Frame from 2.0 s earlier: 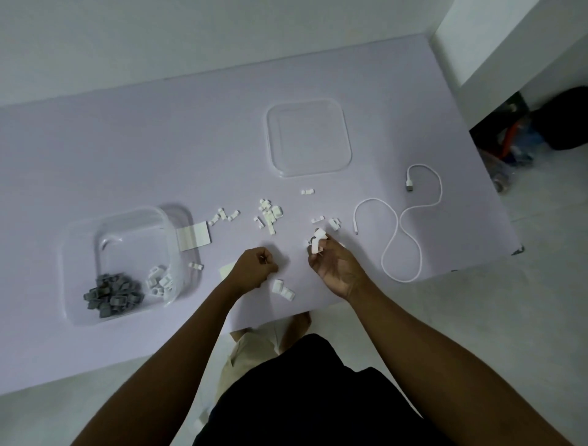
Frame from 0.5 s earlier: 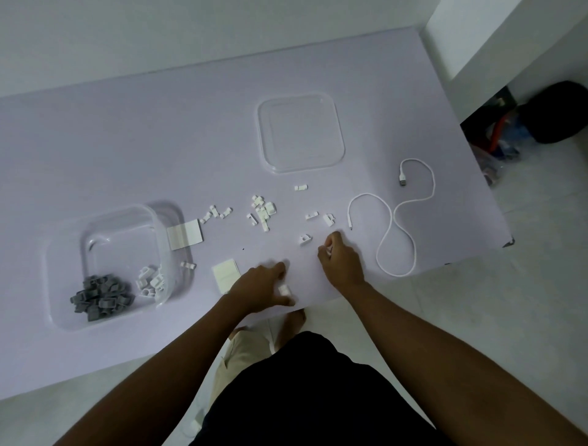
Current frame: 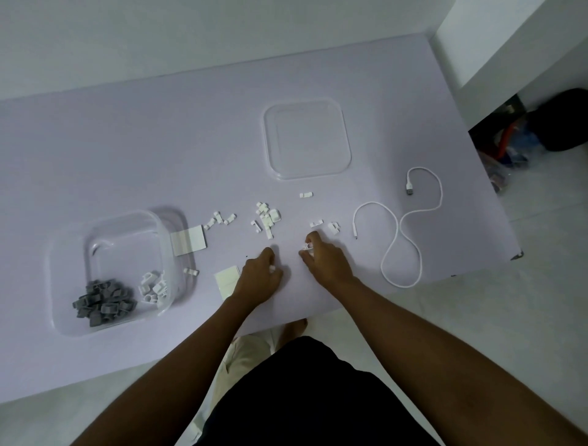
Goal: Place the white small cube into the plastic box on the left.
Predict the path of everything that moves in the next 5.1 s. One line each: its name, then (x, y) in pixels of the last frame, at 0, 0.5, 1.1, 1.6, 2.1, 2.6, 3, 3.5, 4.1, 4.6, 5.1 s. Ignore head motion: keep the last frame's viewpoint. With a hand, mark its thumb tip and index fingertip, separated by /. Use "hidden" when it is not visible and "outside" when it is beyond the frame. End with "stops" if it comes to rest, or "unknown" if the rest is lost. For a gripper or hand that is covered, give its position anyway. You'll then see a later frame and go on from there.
handful of white cube clips: (310, 246) (340, 230) (346, 226) (315, 214) (168, 212) (154, 231) (141, 237) (142, 295) (153, 282) stops
handful of white cube clips: (273, 269) (271, 215) (293, 213) (240, 212) (133, 276) (157, 286) (143, 295) stops
bunch of small white clips: (220, 220) (220, 220) (220, 220) (220, 220) (220, 220) (220, 220) (220, 220) (220, 220) (220, 220) (220, 220) (232, 217)
left hand: (279, 268)/(273, 265) (275, 214)/(266, 215) (301, 214)/(288, 207) (245, 209)/(233, 206) (138, 274)/(130, 270) (161, 295)/(159, 282) (100, 282)/(107, 277) (80, 297)/(85, 301) (86, 286)/(90, 289) (190, 230)/(188, 211) (228, 223)/(228, 214)
right hand: (303, 250)/(309, 242) (338, 219)/(328, 220) (333, 223)/(338, 223) (304, 208)/(309, 216) (152, 208)/(166, 214) (135, 228)/(151, 231) (120, 239)/(138, 238) (130, 294)/(144, 282) (138, 278)/(136, 273) (240, 239)/(251, 212) (257, 223)/(255, 208)

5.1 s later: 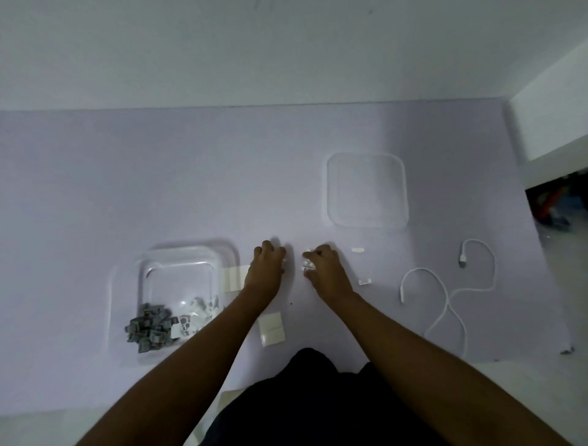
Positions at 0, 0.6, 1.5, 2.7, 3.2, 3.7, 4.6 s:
bunch of small white clips: (309, 262) (310, 259) (327, 250) (327, 281) (338, 277) (381, 274) (382, 265)
bunch of small white clips: (283, 261) (289, 268) (276, 284) (274, 281) hidden hidden (300, 267)
left hand: (279, 268)/(280, 257) (284, 266)/(284, 263) (280, 279)/(283, 282) (275, 284)/(266, 302) (274, 282)/(270, 293) (281, 274)/(270, 272) (299, 265)/(294, 261)
right hand: (307, 271)/(306, 255) (314, 267)/(309, 249) (325, 254)/(328, 245) (311, 293)/(317, 274) (331, 266)/(331, 274) (367, 270)/(367, 276) (373, 259)/(376, 271)

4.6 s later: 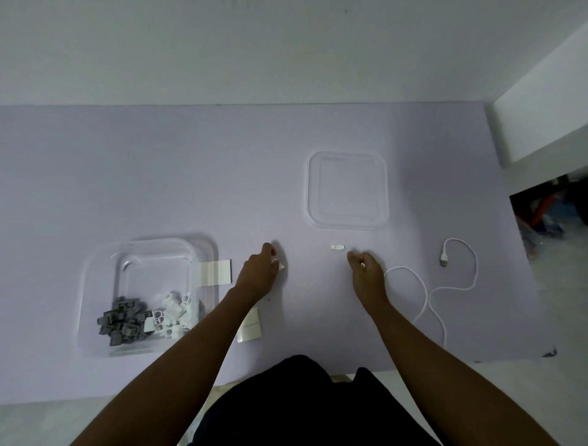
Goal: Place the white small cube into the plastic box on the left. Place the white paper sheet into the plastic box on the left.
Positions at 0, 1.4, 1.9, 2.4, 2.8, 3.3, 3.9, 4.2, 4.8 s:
white paper sheet: (214, 273) (214, 273) (214, 273) (214, 273) (214, 273) (214, 273) (214, 273) (234, 277) hidden
white paper sheet: (249, 326) (249, 326) (249, 326) (249, 326) (249, 326) (249, 326) (249, 326) (245, 320) (282, 310)
bunch of small white clips: (362, 264) (258, 242) (172, 258) (185, 269) (162, 285) (141, 270) (148, 267) stops
bunch of small white clips: (277, 263) (174, 261) (129, 268) (136, 263) (142, 259) stops
left hand: (276, 260)/(272, 256) (168, 265)/(167, 269) (129, 266)/(126, 272) (111, 267)/(121, 267) (80, 256)/(91, 251) (77, 261)/(104, 259) (126, 250)/(117, 234) (219, 274)/(223, 256) (235, 274)/(250, 254)
right hand: (351, 256)/(353, 268) (240, 239)/(241, 240) (143, 256)/(144, 260) (157, 269)/(160, 272) (148, 269)/(141, 273) (132, 258)/(123, 265) (216, 271)/(212, 265) (231, 330)/(255, 306) (273, 321)/(295, 304)

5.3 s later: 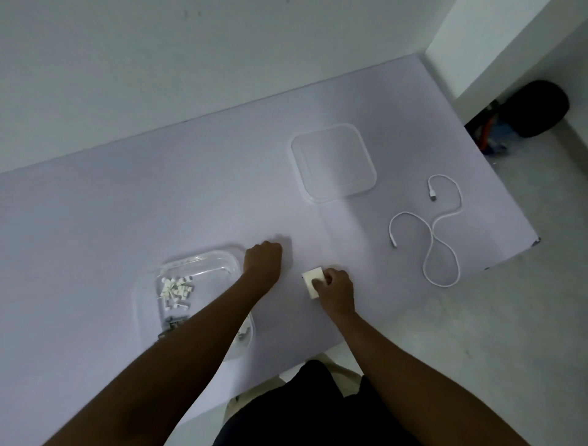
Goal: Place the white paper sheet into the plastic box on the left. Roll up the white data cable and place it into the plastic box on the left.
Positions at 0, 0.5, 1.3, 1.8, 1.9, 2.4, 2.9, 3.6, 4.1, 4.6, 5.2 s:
white USB cable: (432, 228) (432, 228) (432, 228) (432, 228) (432, 228) (432, 228) (430, 229) (450, 218) (366, 198) (319, 200) (295, 161)
white paper sheet: (314, 282) (252, 255) (230, 281) (228, 273) (228, 274) (224, 279) (220, 284) stops
left hand: (275, 259)/(274, 254) (197, 262)/(199, 270) (190, 286)/(195, 289) (190, 281)/(193, 282) (189, 280)/(191, 283) (252, 253)/(253, 257) (361, 241)/(363, 232) (419, 204)/(435, 210) (486, 180)/(446, 211) (406, 104)/(383, 191) (257, 76)/(231, 87)
right hand: (317, 282)/(322, 282) (254, 252)/(254, 253) (231, 279)/(234, 281) (227, 276)/(231, 273) (229, 274)/(231, 272) (302, 248)/(305, 253) (393, 244)/(396, 241) (461, 191)/(468, 186) (433, 83)/(435, 137) unknown

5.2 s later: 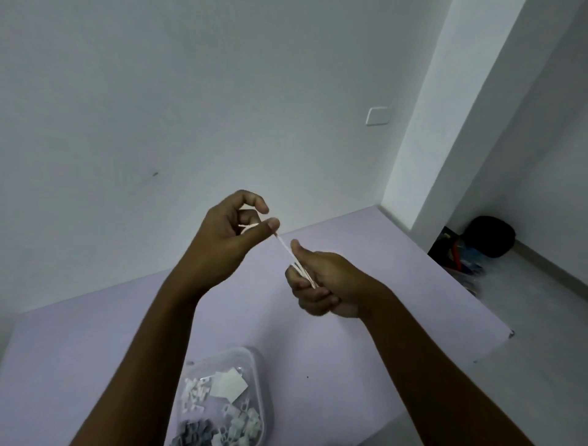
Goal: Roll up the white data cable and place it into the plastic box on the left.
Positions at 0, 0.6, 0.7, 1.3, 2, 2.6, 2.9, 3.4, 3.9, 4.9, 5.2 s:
white USB cable: (289, 253) (294, 245) (297, 246) (345, 214) (283, 256) (253, 247) (248, 242) (231, 228) (227, 233) (189, 266) (190, 258)
left hand: (276, 219)/(269, 222) (291, 227)/(280, 247) (283, 215)/(271, 236) (288, 250)/(278, 274) (267, 246)/(281, 249) (255, 244)/(260, 257) (244, 242)/(256, 249) (234, 219)/(240, 231) (229, 256)/(235, 242) (191, 271)/(201, 263) (200, 274)/(209, 266)
right hand: (295, 236)/(308, 279) (306, 228)/(303, 270) (310, 222)/(312, 274) (356, 186)/(341, 195) (279, 227)/(304, 256) (252, 246)/(269, 267) (246, 253)/(253, 267) (248, 231)/(249, 227) (260, 225)/(256, 216) (231, 256)/(228, 249) (227, 254)/(229, 245)

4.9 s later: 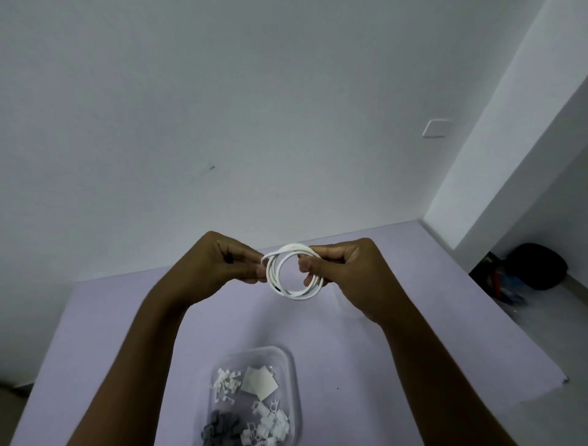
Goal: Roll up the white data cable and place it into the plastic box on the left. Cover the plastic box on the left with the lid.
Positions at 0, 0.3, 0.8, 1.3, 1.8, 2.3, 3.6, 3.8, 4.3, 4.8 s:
clear plastic box: (247, 402) (247, 402) (247, 402) (247, 402) (247, 402) (267, 389) (316, 357) stops
clear plastic lid: (359, 287) (359, 287) (359, 287) (359, 287) (359, 287) (359, 287) (365, 284) (368, 269) (328, 309) (318, 350)
white USB cable: (294, 271) (285, 264) (257, 317) (237, 392) (274, 407) stops
left hand: (261, 269)/(271, 263) (264, 273)/(272, 266) (243, 311)/(251, 317) (230, 391)/(225, 393) (215, 367)/(211, 362) (224, 370)/(224, 359) (353, 277)/(334, 275) (351, 259)/(335, 255) (299, 295)/(284, 296) (290, 348)/(279, 344)
right hand: (304, 260)/(300, 253) (292, 256)/(293, 247) (260, 310)/(264, 309) (239, 391)/(251, 396) (259, 375)/(256, 378) (307, 368)/(306, 364) (387, 279)/(392, 275) (394, 267)/(399, 262) (360, 294)/(363, 291) (348, 340)/(357, 332)

